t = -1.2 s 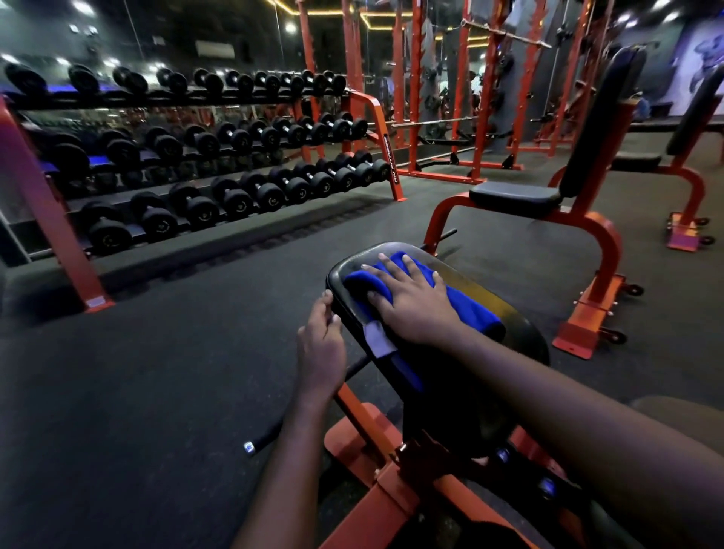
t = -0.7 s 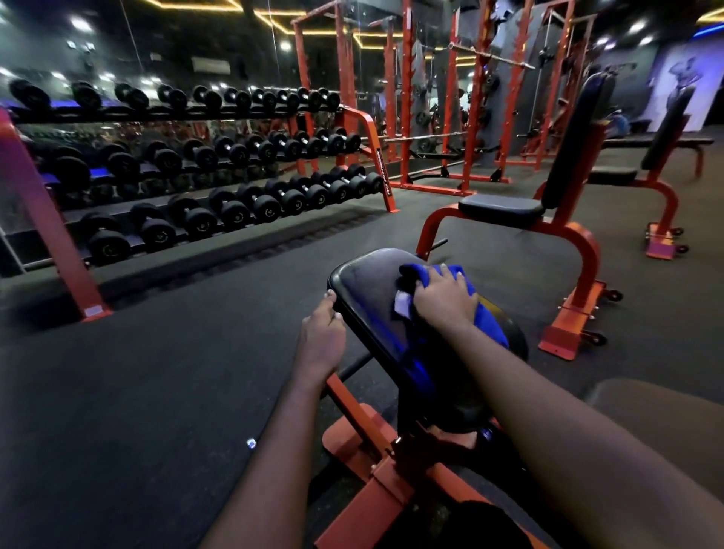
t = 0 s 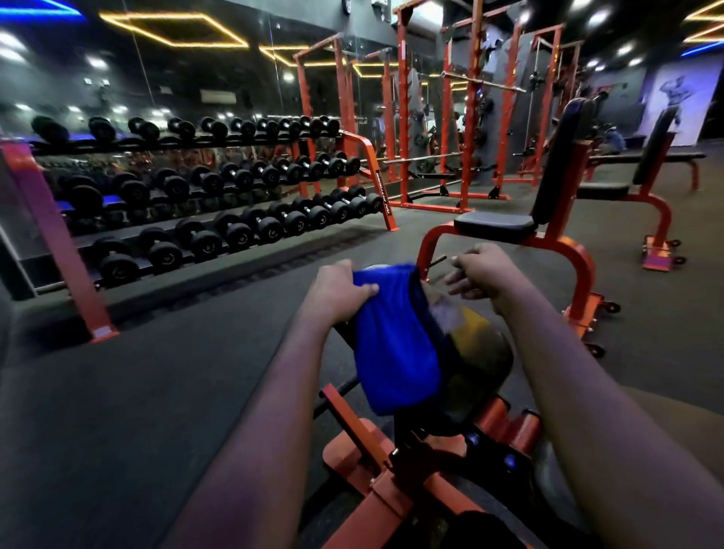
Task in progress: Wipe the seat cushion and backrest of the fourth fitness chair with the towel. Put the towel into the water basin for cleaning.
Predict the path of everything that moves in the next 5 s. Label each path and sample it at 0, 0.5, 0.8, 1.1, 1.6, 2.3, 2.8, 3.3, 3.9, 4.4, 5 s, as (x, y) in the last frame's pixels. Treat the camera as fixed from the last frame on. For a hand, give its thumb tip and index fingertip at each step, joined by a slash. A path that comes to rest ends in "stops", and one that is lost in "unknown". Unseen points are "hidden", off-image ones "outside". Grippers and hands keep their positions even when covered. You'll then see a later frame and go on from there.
blue towel: (394, 337) (358, 305) (389, 285) (371, 311) (390, 320) (338, 198) outside outside hidden hidden hidden
left hand: (374, 284)/(356, 282) (305, 298)/(307, 291) (323, 311)/(325, 300) (317, 318)/(325, 307) (334, 312)/(345, 283) (316, 168)/(306, 167) outside outside unknown
right hand: (450, 260)/(448, 265) (327, 289)/(331, 274) (381, 261)/(385, 262) (356, 292)/(351, 279) (391, 287)/(382, 294) (350, 124)/(338, 168) outside outside unknown

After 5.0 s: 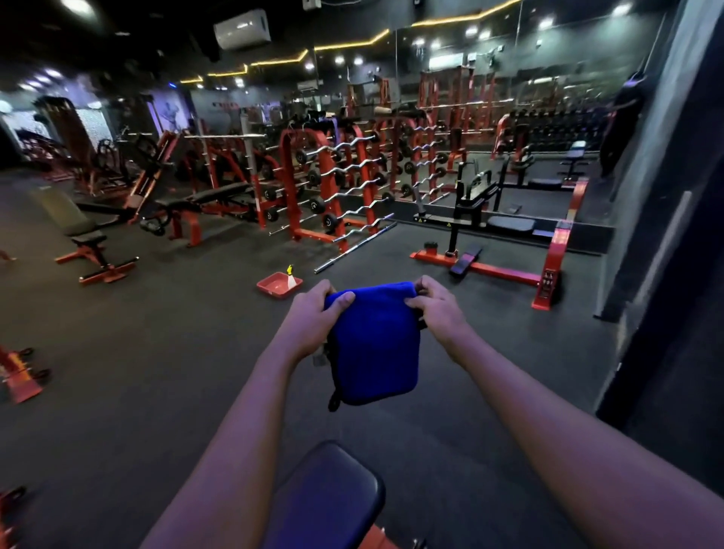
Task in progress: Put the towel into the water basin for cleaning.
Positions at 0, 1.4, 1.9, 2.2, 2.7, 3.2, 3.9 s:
blue towel: (374, 343) (283, 210) (243, 196) (242, 191) (241, 187) (241, 197) (261, 246)
left hand: (351, 293)/(336, 311) (264, 192)/(263, 203) (229, 181)/(227, 188) (231, 178)/(229, 185) (232, 177)/(230, 182) (235, 189)/(233, 194) (255, 246)/(254, 247)
right hand: (411, 302)/(408, 303) (287, 196)/(287, 193) (249, 186)/(249, 185) (249, 182)/(249, 182) (248, 180)/(247, 180) (249, 194)/(248, 193) (268, 244)/(268, 245)

